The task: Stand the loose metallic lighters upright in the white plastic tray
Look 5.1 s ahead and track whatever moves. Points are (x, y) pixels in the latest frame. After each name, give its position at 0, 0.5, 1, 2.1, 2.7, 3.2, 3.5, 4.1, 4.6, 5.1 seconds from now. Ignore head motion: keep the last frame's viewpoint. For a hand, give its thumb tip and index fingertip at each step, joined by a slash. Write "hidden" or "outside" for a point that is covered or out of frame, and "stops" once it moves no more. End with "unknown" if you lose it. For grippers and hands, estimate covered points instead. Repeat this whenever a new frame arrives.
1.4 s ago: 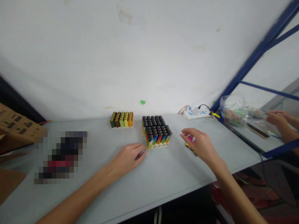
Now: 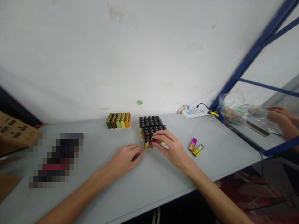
pink and gold lighter: (192, 145) (192, 145) (192, 145) (192, 145) (191, 141) (176, 135) (166, 136) (158, 140) stops
left hand: (142, 152)/(143, 155) (142, 152)/(144, 155) (142, 154)/(143, 156) (141, 153)/(143, 156) (138, 150)/(138, 151) stops
right hand: (154, 143)/(151, 140) (156, 142)/(154, 140) (155, 143)/(157, 141) (149, 139)/(156, 142) (187, 147)/(187, 138) (176, 140)/(174, 128) (168, 140)/(167, 134) (160, 143)/(158, 139) (182, 135)/(179, 132) (194, 148)/(191, 143)

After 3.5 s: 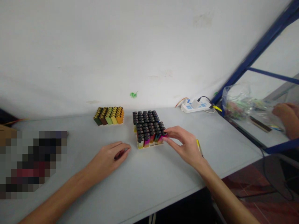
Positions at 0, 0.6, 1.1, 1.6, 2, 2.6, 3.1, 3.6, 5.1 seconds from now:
pink and gold lighter: (162, 137) (152, 142) stops
silver and gold lighter: (199, 147) (199, 147) (199, 147) (201, 153) (185, 146) (177, 143) (163, 140) (159, 139) (154, 139)
left hand: (128, 150)/(130, 152) (130, 151)/(132, 153) (130, 151)/(131, 153) (130, 151)/(132, 152) (130, 151)/(132, 153) (130, 151)/(133, 152) (130, 151)/(133, 152) (130, 151)/(133, 152) (134, 114)/(140, 113)
right hand: (165, 140)/(164, 133) (155, 143)/(152, 138) (181, 134)/(177, 130) (193, 147)/(190, 141) (184, 139)/(182, 138) (175, 144)/(173, 137) (162, 141)/(163, 138) (157, 140)/(159, 139) (158, 110)/(149, 109)

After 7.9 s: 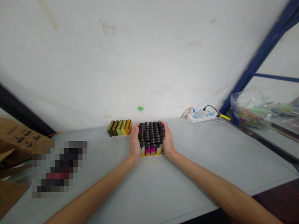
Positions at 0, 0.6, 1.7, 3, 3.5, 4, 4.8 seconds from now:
white tray of pink and silver lighters: (152, 145) (152, 145) (153, 145) (151, 146) (162, 150) (169, 149) (171, 130)
white plastic tray: (151, 131) (151, 131) (154, 132) (152, 134) (152, 134) (152, 134) (153, 152)
bunch of multicolored metallic lighters: (151, 127) (151, 127) (155, 127) (151, 129) (151, 129) (151, 129) (152, 145)
left hand: (138, 127)/(142, 124) (138, 126)/(142, 125) (152, 123)/(149, 114) (133, 146)/(134, 141) (149, 152)/(148, 144) (144, 147)/(136, 131) (147, 157)/(146, 134)

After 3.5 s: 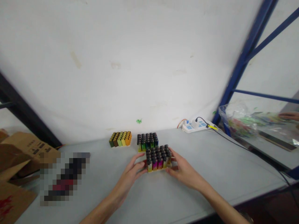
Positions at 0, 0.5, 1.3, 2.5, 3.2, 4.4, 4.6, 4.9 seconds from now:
white tray of pink and silver lighters: (158, 159) (165, 158) (167, 141) (150, 138) stops
white plastic tray: (148, 145) (148, 145) (148, 160) (184, 157) (182, 158) (185, 151) stops
bunch of multicolored metallic lighters: (148, 141) (148, 141) (147, 155) (186, 151) (189, 154) (191, 149) stops
left hand: (145, 161)/(145, 154) (142, 158)/(135, 143) (145, 167)/(144, 145) (181, 154)/(171, 133) (178, 141)/(176, 147) (192, 161)/(181, 135) stops
right hand: (168, 170)/(166, 146) (170, 172)/(169, 144) (168, 150)/(172, 133) (181, 141)/(177, 136) (183, 139)/(182, 141) (183, 137)/(183, 139) (188, 136)/(187, 138) (192, 136)/(189, 138)

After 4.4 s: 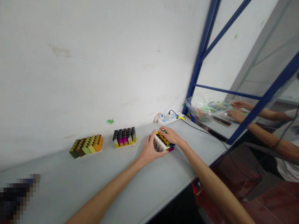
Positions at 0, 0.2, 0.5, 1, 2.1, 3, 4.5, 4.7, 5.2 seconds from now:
bunch of multicolored metallic lighters: (165, 141) (166, 140) (166, 140) (167, 140) (167, 141) (167, 141) (173, 136) stops
right hand: (159, 131)/(159, 132) (163, 129)/(162, 131) (166, 129)/(164, 131) (168, 130)/(166, 132) (166, 127)/(165, 134) (164, 130)/(162, 129) (158, 144)/(153, 138) (158, 143)/(154, 138) (159, 138)/(155, 137)

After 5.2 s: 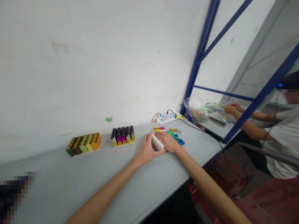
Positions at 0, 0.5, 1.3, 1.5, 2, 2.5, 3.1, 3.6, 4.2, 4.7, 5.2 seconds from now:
white tray of pink and silver lighters: (123, 136) (123, 136) (123, 136) (123, 136) (123, 136) (123, 136) (123, 136) (120, 139) (137, 152) (135, 153) (151, 141)
white plastic tray: (157, 142) (155, 144) (149, 147) (145, 149) (152, 146) (150, 150) (141, 157) (109, 177) (115, 152) (120, 144) (121, 139)
left hand: (164, 150)/(154, 129) (162, 151)/(152, 130) (156, 156)/(148, 137) (153, 160)/(147, 141) (160, 155)/(154, 138) (158, 158)/(150, 141) (151, 166)/(140, 151) (103, 207)/(107, 182) (110, 166)/(120, 156) (119, 160)/(123, 152) (150, 163)/(141, 138)
right hand: (157, 137)/(153, 136) (158, 136)/(154, 134) (156, 139)/(152, 138) (156, 139)/(152, 137) (153, 147)/(148, 141) (152, 144)/(148, 140) (156, 142)/(151, 139) (115, 145)/(113, 132) (127, 156)/(130, 146) (126, 157)/(131, 148) (143, 132)/(147, 129)

